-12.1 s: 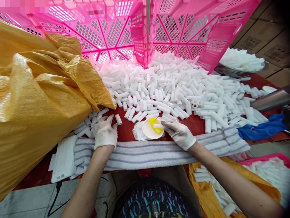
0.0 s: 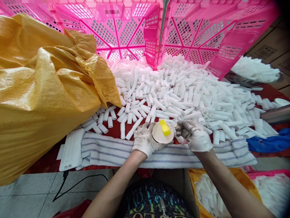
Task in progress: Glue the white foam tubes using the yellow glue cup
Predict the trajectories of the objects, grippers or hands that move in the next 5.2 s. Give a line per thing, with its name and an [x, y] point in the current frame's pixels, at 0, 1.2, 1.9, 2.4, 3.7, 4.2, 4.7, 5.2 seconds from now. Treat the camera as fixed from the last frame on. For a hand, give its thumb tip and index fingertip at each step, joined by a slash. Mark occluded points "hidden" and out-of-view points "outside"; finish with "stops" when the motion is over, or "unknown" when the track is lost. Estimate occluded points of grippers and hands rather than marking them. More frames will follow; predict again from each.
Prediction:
left hand: [170, 141]/[158, 124] [170, 141]/[157, 124] [166, 142]/[156, 124] [170, 142]/[156, 124] [168, 143]/[156, 124] [169, 142]/[156, 124] [167, 147]/[157, 125] [167, 146]/[157, 125]

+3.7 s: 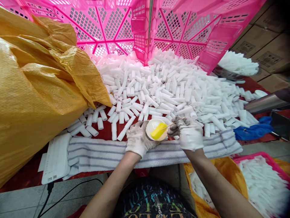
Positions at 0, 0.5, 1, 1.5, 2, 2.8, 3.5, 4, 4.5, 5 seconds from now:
left hand: [162, 140]/[149, 122] [163, 140]/[150, 122] [161, 145]/[150, 123] [162, 144]/[150, 123] [163, 141]/[152, 123] [162, 141]/[152, 122] [161, 141]/[151, 123] [162, 141]/[151, 123] [162, 141]/[152, 122] [129, 131]/[122, 130]
right hand: [174, 116]/[174, 122] [167, 138]/[165, 135] [174, 118]/[171, 121] [180, 118]/[177, 121] [169, 116]/[170, 120] unknown

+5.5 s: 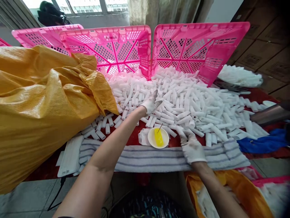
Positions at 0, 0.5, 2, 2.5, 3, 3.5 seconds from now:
white foam tube: [180, 132] [165, 136] [167, 137] [163, 136] [165, 139] [174, 136]
white foam tube: hidden hidden hidden hidden [135, 128] [142, 133]
left hand: [156, 97]/[154, 91] [120, 134]/[127, 130] [134, 119]/[139, 117] [138, 124]/[140, 121] [137, 126]/[136, 124] [143, 133]/[139, 128]
right hand: [182, 134]/[183, 132] [170, 135]/[166, 135] [172, 137]/[172, 134] [167, 137]/[168, 133] [168, 140]/[168, 134] [174, 133]/[174, 134]

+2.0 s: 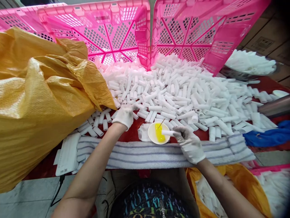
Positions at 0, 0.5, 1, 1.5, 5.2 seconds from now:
white foam tube: [168, 133] [164, 132] [166, 134] [176, 131] hidden
white foam tube: hidden hidden [133, 123] [141, 129] hidden
left hand: [132, 114]/[138, 111] [137, 119]/[139, 116] [136, 121]/[134, 119] [142, 129]/[138, 123] [140, 118]/[138, 115]
right hand: [173, 132]/[173, 129] [168, 132]/[169, 128] [169, 136]/[169, 129] [176, 128]/[175, 129] [247, 78]/[249, 86]

